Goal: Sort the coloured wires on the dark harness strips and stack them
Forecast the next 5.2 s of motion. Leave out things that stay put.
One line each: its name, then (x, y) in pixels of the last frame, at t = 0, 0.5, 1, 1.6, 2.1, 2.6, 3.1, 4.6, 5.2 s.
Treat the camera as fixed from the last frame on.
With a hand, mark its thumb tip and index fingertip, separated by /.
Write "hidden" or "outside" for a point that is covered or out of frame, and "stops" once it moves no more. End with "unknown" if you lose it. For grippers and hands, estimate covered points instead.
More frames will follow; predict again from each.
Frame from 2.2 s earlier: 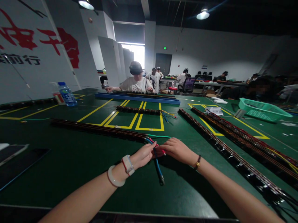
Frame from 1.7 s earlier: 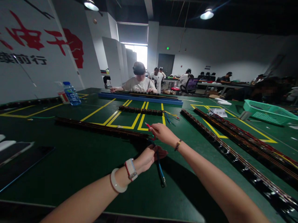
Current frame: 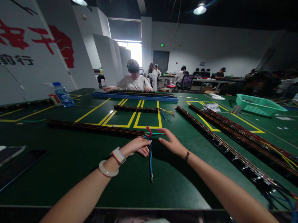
left hand: (154, 142)/(151, 147) (155, 145)/(151, 149) (156, 143)/(151, 148) (155, 141)/(155, 142) (157, 142)/(158, 144) (158, 141)/(157, 145) (158, 144)/(158, 146) stops
right hand: (160, 139)/(157, 130) (160, 141)/(160, 144) (164, 144)/(166, 139) (161, 152)/(167, 154) (161, 147)/(166, 153) (162, 143)/(167, 149) (167, 139)/(170, 140) (160, 132)/(158, 133) (146, 130)/(145, 130)

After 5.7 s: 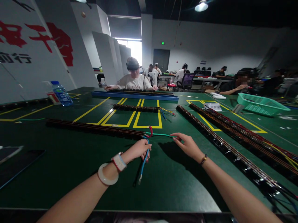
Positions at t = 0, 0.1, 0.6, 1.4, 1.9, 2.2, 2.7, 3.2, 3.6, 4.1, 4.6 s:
dark harness strip with red, green and blue wires: (98, 129) (100, 129) (99, 129) (96, 128) (96, 129) (94, 129) (93, 129) (90, 129) (91, 127) (133, 112) (133, 112)
left hand: (154, 145)/(151, 149) (153, 146)/(150, 150) (153, 143)/(150, 149) (154, 143)/(151, 148) (155, 143)/(152, 149) (155, 145)/(155, 146) (146, 139)/(146, 137) (144, 135)/(143, 130) (145, 135)/(145, 132) (146, 136)/(146, 134) (147, 137)/(148, 135)
right hand: (174, 139)/(170, 137) (174, 140)/(170, 137) (171, 143)/(167, 142) (160, 131)/(158, 130) (168, 144)/(166, 144) (164, 139)/(164, 138) (146, 138)/(148, 130) (145, 134)/(146, 131) (145, 129)/(147, 126) (172, 118)/(174, 115) (170, 117)/(171, 115)

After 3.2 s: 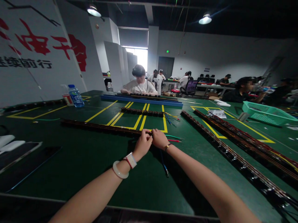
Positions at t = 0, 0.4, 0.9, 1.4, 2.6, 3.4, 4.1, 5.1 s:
dark harness strip with red, green and blue wires: (108, 129) (109, 127) (144, 115) (143, 115) (132, 113) stops
short dark harness strip with yellow wires: (142, 112) (142, 112) (142, 112) (142, 112) (137, 109) (134, 109) (135, 110) (130, 107)
left hand: (152, 138)/(151, 133) (153, 138)/(152, 135) (153, 139)/(154, 137) (154, 140)/(155, 138) stops
right hand: (152, 137)/(153, 134) (152, 132)/(153, 129) (178, 123)/(180, 120) (176, 122)/(176, 120) (158, 112)/(159, 109) (156, 112)/(155, 109) (159, 112)/(160, 109) (154, 107)/(155, 106)

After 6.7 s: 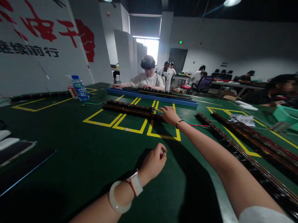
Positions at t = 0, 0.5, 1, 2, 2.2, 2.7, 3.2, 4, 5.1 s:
long dark harness strip with yellow-green and blue wires: (258, 147) (258, 147) outside outside outside (279, 140) (158, 135) (136, 144) (136, 140)
left hand: (165, 154)/(167, 152) (168, 154)/(167, 152) (168, 154)/(166, 152) (168, 154)/(166, 153) (168, 154)/(167, 153) (170, 156)/(170, 156) (176, 180)/(181, 176) (176, 177)/(181, 171) (170, 164)/(175, 159)
right hand: (161, 115)/(160, 109) (260, 140)/(267, 140) (283, 172)/outside (279, 167)/outside (290, 162)/outside (237, 126)/(245, 123) (146, 134)/(154, 130) (147, 139)/(148, 136) (129, 133)/(127, 130)

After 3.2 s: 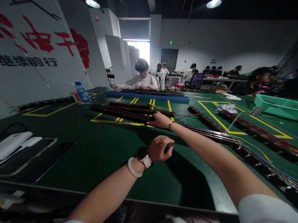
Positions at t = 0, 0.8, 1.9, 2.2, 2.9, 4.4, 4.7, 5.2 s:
long dark harness strip with yellow-green and blue wires: (156, 122) (140, 132) (138, 131) (138, 131) (139, 131) (125, 127) stops
left hand: (171, 148)/(174, 144) (171, 146)/(174, 140) (166, 139)/(170, 135) (166, 139)/(169, 135) (168, 139)/(171, 137) (176, 142)/(182, 156) (175, 141)/(179, 149) (174, 144)/(178, 150)
right hand: (147, 123)/(153, 120) (148, 128)/(148, 127) (133, 126)/(130, 124) (133, 125)/(130, 120) (201, 141)/(202, 136) (175, 146)/(176, 149) (174, 148)/(175, 150) (179, 136)/(178, 136)

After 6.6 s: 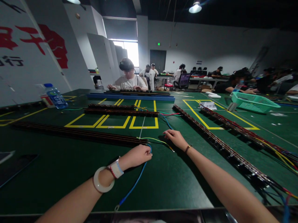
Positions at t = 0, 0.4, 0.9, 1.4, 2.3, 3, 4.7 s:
left hand: (154, 155)/(147, 159) (152, 143)/(148, 154) (156, 147)/(159, 160) (153, 146)/(155, 149) (154, 146)/(157, 152) (157, 149)/(158, 153) (156, 149)/(157, 156)
right hand: (165, 133)/(163, 135) (152, 150)/(153, 135) (155, 150)/(152, 147) (151, 151)/(154, 151) (161, 138)/(161, 138) (167, 131)/(164, 131) unknown

